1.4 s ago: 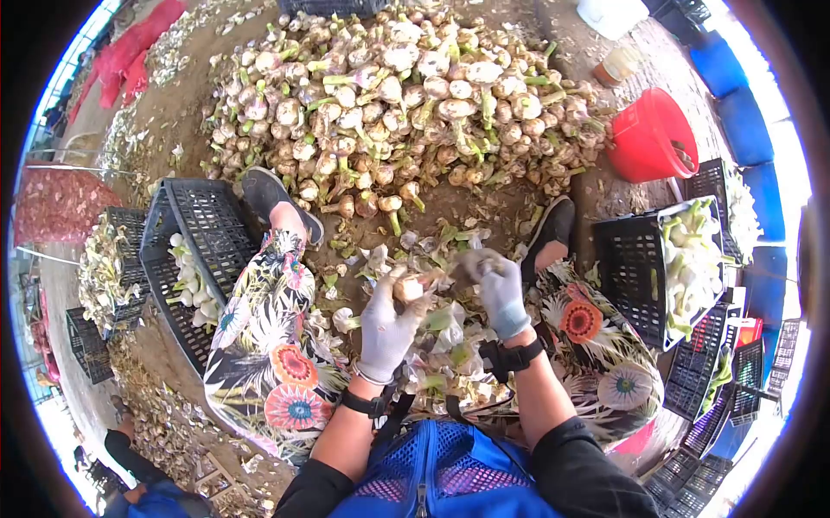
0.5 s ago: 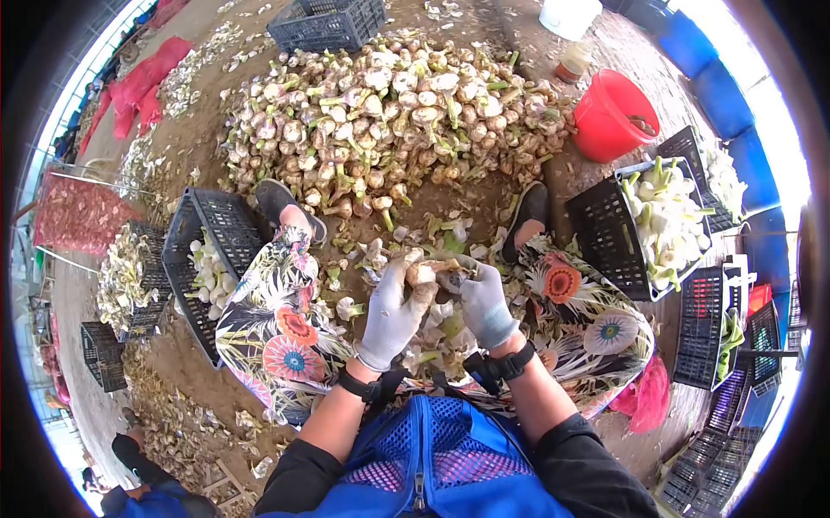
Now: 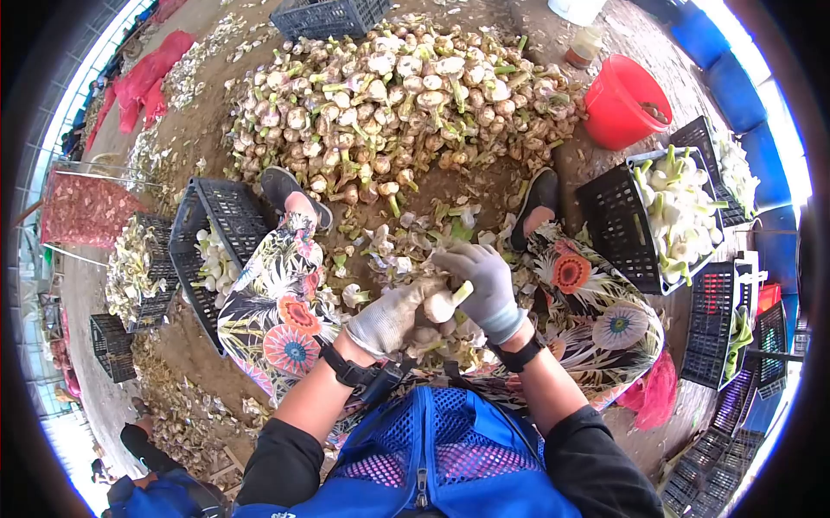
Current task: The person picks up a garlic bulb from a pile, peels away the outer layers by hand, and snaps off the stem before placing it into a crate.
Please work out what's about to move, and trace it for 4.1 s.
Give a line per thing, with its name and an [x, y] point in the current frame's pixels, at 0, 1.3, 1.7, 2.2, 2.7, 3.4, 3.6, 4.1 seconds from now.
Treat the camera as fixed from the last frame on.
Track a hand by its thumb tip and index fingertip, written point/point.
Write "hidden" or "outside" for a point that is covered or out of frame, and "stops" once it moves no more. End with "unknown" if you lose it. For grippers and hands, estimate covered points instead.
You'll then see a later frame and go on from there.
garlic bulb with pale stem: [440, 307] [438, 282] [445, 264] [407, 253] hidden hidden hidden hidden
garlic bulb with green stem: [388, 189] [388, 189] [388, 189] [388, 189] [388, 189] [392, 241] [403, 251] [407, 253]
left hand: [418, 282]/[448, 286] [424, 277]/[426, 264] [436, 283]/[423, 286] [384, 259]/[401, 257] [372, 246]/[381, 255] [385, 244]/[358, 219] [391, 257]/[370, 226] [395, 263]/[384, 231]
right hand: [453, 280]/[438, 257] [459, 276]/[453, 266] [478, 254]/[464, 258] [434, 224]/[425, 230] [369, 150]/[370, 141] [395, 236]/[386, 217] [394, 230]/[395, 225] [402, 237]/[399, 227]

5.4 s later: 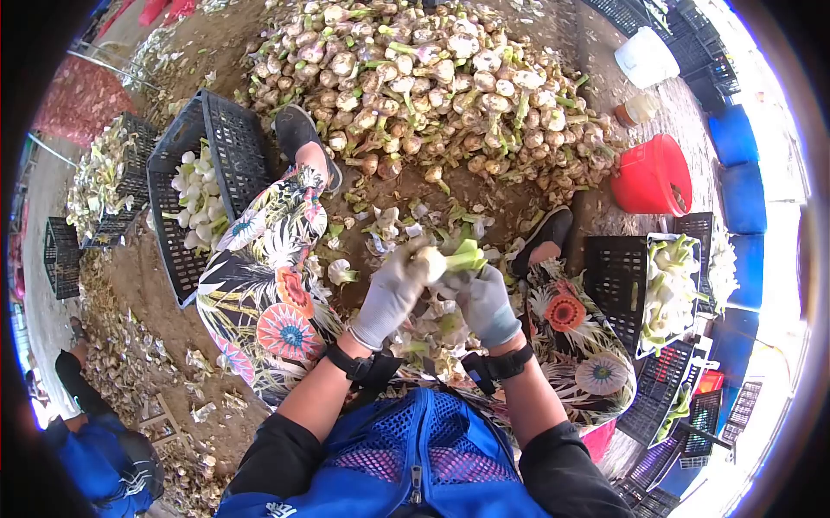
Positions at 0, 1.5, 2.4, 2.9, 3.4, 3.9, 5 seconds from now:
garlic bulb with green stem: [429, 264] [512, 282] hidden hidden hidden hidden hidden
small garlic bulb with green stem: [433, 174] [433, 174] [433, 174] [416, 250] [426, 252] [423, 255] [489, 254]
left hand: [427, 259]/[426, 249] [468, 295]/[470, 303] [433, 243]/[426, 238] [437, 239]/[424, 218] [456, 268]/[441, 232] [441, 260]/[443, 238] [397, 310]/[399, 294]
right hand: [447, 284]/[442, 268] [555, 277]/[535, 269] [440, 190]/[444, 176] [461, 226]/[453, 213] [470, 251]/[463, 246] [465, 261]/[459, 247] [508, 274]/[500, 265]

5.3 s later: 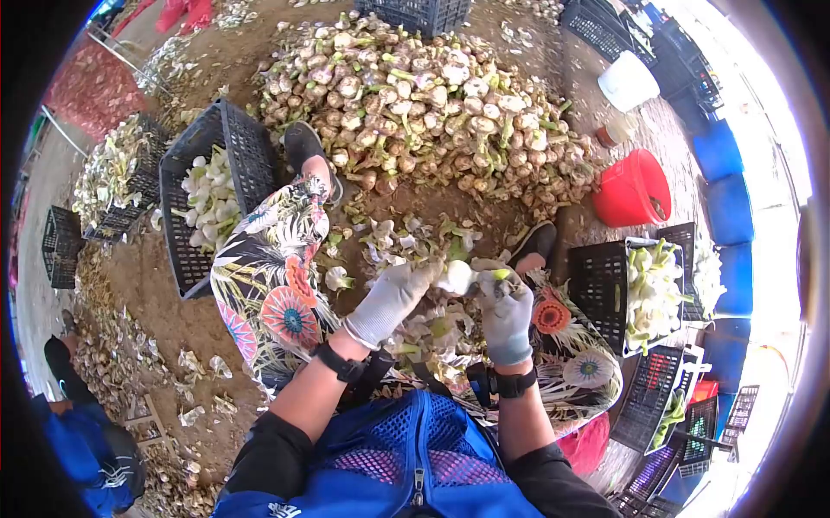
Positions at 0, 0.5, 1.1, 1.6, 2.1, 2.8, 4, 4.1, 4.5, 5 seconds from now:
small garlic bulb with green stem: [455, 277] [483, 270] [474, 281] [463, 269] [436, 181] hidden hidden hidden hidden hidden
large garlic bulb with long green stem: [385, 183] [385, 183] [385, 183] [385, 183] [385, 183] [385, 183] [431, 270] [431, 273] [439, 281] [438, 319]
left hand: [443, 275]/[446, 275] [448, 303]/[432, 275] [429, 279]/[428, 287] [417, 276]/[411, 267] [396, 254]/[408, 258] [404, 244]/[406, 243] [461, 278]/[454, 249] [461, 279]/[459, 252] [460, 269]/[471, 266] [477, 284]/[483, 299]
right hand: [490, 271]/[481, 265] [500, 275]/[487, 264] [461, 273]/[453, 258] [455, 250]/[450, 251] [386, 167]/[370, 160] [399, 182]/[394, 167] [481, 268]/[476, 276] [485, 270]/[474, 278] [489, 286]/[481, 277] [481, 299]/[493, 266]

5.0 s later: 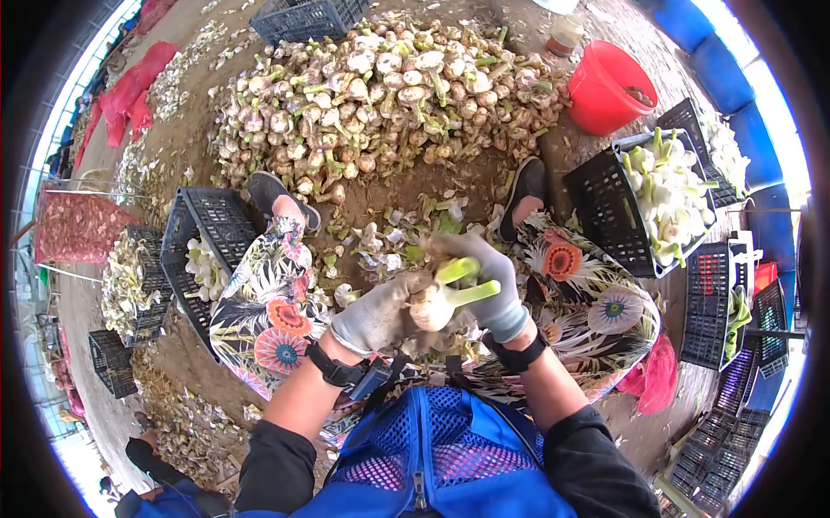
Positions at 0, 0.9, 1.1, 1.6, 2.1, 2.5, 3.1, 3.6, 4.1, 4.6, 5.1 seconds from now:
large garlic bulb with long green stem: [431, 307] [450, 271] [579, 203] hidden hidden hidden hidden hidden hidden hidden hidden
brownish garlic bulb with stem: [336, 194] [336, 194] [336, 194] [346, 205] [359, 217] [371, 230] [393, 248] [421, 294] [447, 280] [467, 278] [495, 274]
left hand: [418, 271]/[446, 279] [444, 292]/[432, 285] [404, 260]/[401, 258] [396, 258]/[389, 245] [370, 234]/[368, 233] [364, 232]/[345, 225] [389, 243]/[388, 224] [397, 262]/[421, 270] [436, 276]/[442, 260] [479, 290]/[468, 246] [491, 367]/[481, 354]
right hand: [439, 282]/[441, 242] [497, 249]/[481, 245] [613, 220]/[616, 207] [598, 198]/[595, 193] [332, 199]/[325, 192] [375, 213]/[368, 202] [421, 238]/[415, 237] [442, 272]/[419, 242] [472, 259]/[465, 246] [496, 244]/[487, 255] [531, 260]/[524, 266]

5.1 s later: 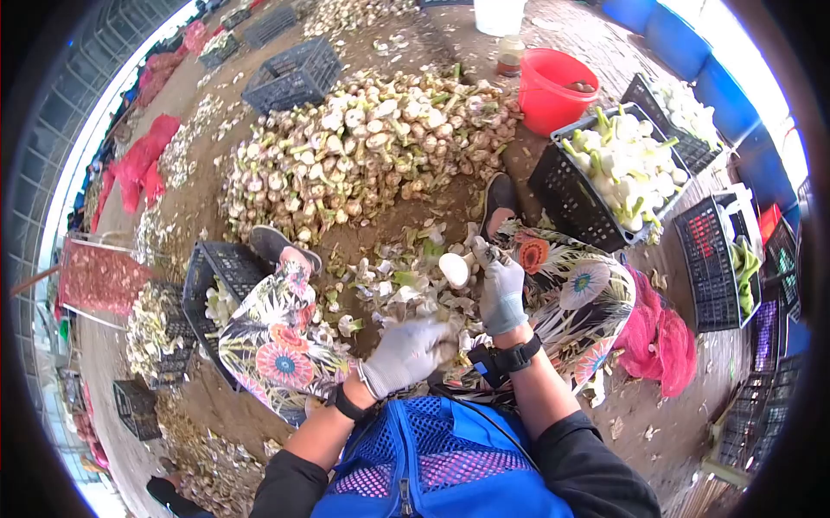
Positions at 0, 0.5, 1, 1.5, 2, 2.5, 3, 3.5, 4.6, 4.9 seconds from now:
brownish garlic bulb with stem: [454, 269] [589, 121] hidden hidden hidden hidden hidden hidden hidden hidden
round garlic bulb with green stem: hidden hidden hidden [375, 246] [381, 254] [387, 262] [382, 266] [386, 290] [443, 253] [432, 255]
left hand: [454, 346]/[446, 337] [422, 275]/[425, 274] [389, 261]/[392, 264] [373, 255]/[360, 241] [343, 264]/[344, 259] [395, 265]/[376, 247] [382, 268]/[384, 250] [365, 269]/[394, 271] [392, 282]/[379, 280] [414, 270]/[419, 279]
right hand: [479, 249]/[473, 254] [607, 144]/[608, 130] [390, 159]/[404, 144] [410, 219]/[400, 213] [392, 275]/[388, 268] [403, 251]/[397, 253] [403, 254]/[398, 254] [422, 277]/[411, 267] [464, 238]/[456, 239] [452, 236]/[449, 237]

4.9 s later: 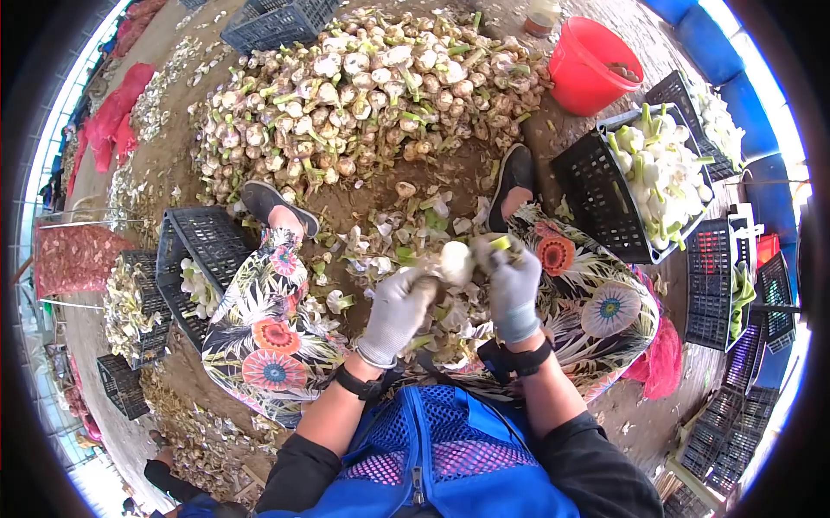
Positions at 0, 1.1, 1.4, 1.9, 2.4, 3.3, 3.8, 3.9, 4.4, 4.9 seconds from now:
small tan garlic bulb: [405, 189] [405, 189] [405, 189] [405, 189] [405, 189] [405, 189] [395, 208] [374, 224] [381, 247] [384, 276]
left hand: [433, 279]/[435, 286] [440, 279]/[440, 274] [439, 276]/[442, 279] [450, 295]/[440, 288] [459, 283]/[449, 273] [388, 252]/[388, 244] [384, 243]/[367, 223] [384, 243]/[362, 214] [384, 257]/[376, 232] [363, 257]/[390, 255]
right hand: [483, 242]/[479, 243] [471, 245]/[478, 239] [472, 247]/[472, 244] [482, 247]/[464, 254] [481, 255]/[466, 256] [486, 142]/[478, 137] [394, 208]/[391, 198] [378, 227]/[379, 216] [401, 240]/[399, 242] [426, 275]/[400, 256]

